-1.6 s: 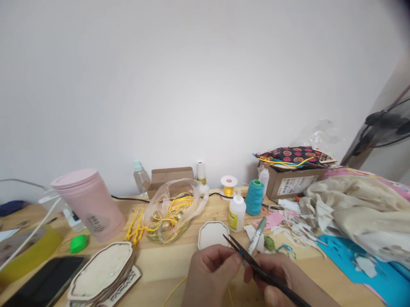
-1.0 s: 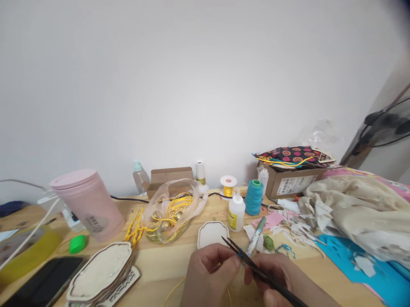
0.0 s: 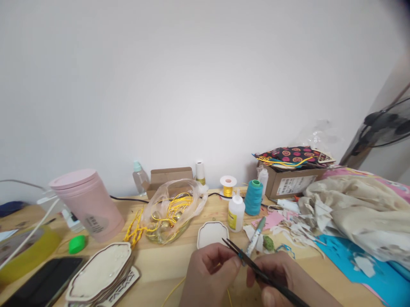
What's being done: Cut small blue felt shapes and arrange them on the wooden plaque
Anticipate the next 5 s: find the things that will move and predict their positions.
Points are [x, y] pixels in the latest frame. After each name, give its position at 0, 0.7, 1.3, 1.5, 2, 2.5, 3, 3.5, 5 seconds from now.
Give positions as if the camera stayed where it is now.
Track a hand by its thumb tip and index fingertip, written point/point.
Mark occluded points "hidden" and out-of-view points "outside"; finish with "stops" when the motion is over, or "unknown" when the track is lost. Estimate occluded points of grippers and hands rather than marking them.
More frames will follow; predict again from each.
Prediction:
black scissors: [256, 269] [257, 268] [257, 269] [257, 269] [271, 263] [261, 276] [258, 285] [251, 271] [274, 248]
tiny blue felt cutout: [241, 255] [242, 253] [240, 253] [240, 254] [233, 251] [202, 238] [208, 243] stops
blue felt piece: hidden hidden hidden hidden [208, 264] [208, 264] [208, 264] [207, 261] [248, 263]
left hand: [240, 258]/[241, 267] [242, 256]/[243, 265] [240, 256]/[240, 265] [239, 255]/[240, 264] [232, 251]/[233, 260] [203, 238]/[203, 245] [201, 237]/[207, 241] [207, 258]/[201, 258] [249, 265]/[243, 270]
right hand: [262, 303]/[252, 297] [263, 300]/[250, 290] [262, 299]/[251, 293] [262, 299]/[251, 295] [254, 270]/[251, 269] [272, 295]/[267, 284] outside/[266, 293] [263, 291]/[258, 279] [251, 253]/[250, 242]

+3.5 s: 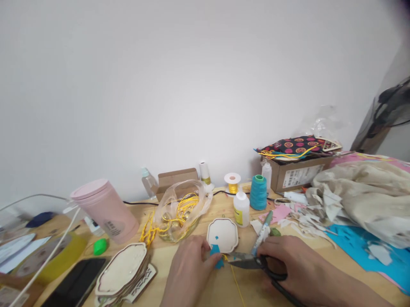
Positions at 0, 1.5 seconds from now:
black scissors: [259, 263] [279, 241]
blue felt piece: [217, 256] [253, 256]
left hand: [216, 253]/[211, 253] [255, 258]/[250, 263]
right hand: [272, 282]/[266, 271] [257, 247]/[256, 236]

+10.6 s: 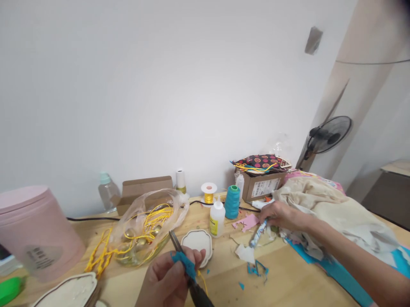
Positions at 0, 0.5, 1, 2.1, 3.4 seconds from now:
black scissors: hidden [193, 280] [197, 280] [237, 268] [230, 270]
blue felt piece: hidden [188, 262] [192, 264] [217, 269] [211, 266]
right hand: [260, 224]/[257, 223] [246, 240]/[238, 239] [210, 305]/[191, 280] [220, 276]/[219, 253] [230, 295]/[209, 282]

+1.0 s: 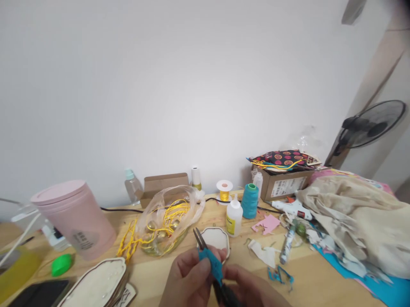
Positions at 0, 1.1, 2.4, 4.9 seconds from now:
black scissors: [217, 280] [258, 271] [251, 274] [243, 268]
blue felt piece: [211, 263] [236, 269] [230, 266] [224, 259]
left hand: [210, 256]/[213, 253] [240, 265]/[240, 269] [232, 256]/[232, 260] [233, 254]/[231, 257]
right hand: outside/[209, 277] [240, 277]/[237, 254] [253, 302]/[228, 282] [246, 293]/[230, 289]

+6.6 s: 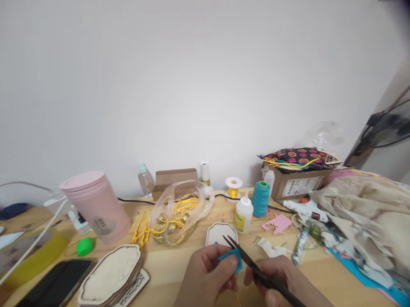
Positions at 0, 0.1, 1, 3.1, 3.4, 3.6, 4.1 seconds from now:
left hand: [242, 254]/[241, 262] [242, 255]/[240, 257] [240, 254]/[235, 265] [244, 256]/[250, 276] [245, 258]/[252, 276] [245, 257]/[251, 277] [242, 257]/[242, 271]

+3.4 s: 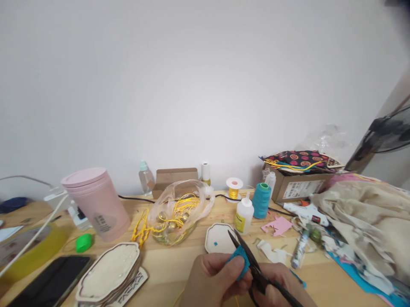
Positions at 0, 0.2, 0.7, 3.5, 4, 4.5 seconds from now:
blue felt piece: [240, 259] [240, 260] [233, 258] [230, 250] stops
left hand: [246, 259]/[253, 277] [246, 258]/[252, 278] [242, 258]/[242, 272] [243, 252]/[245, 265] [245, 254]/[248, 271] [245, 254]/[246, 272]

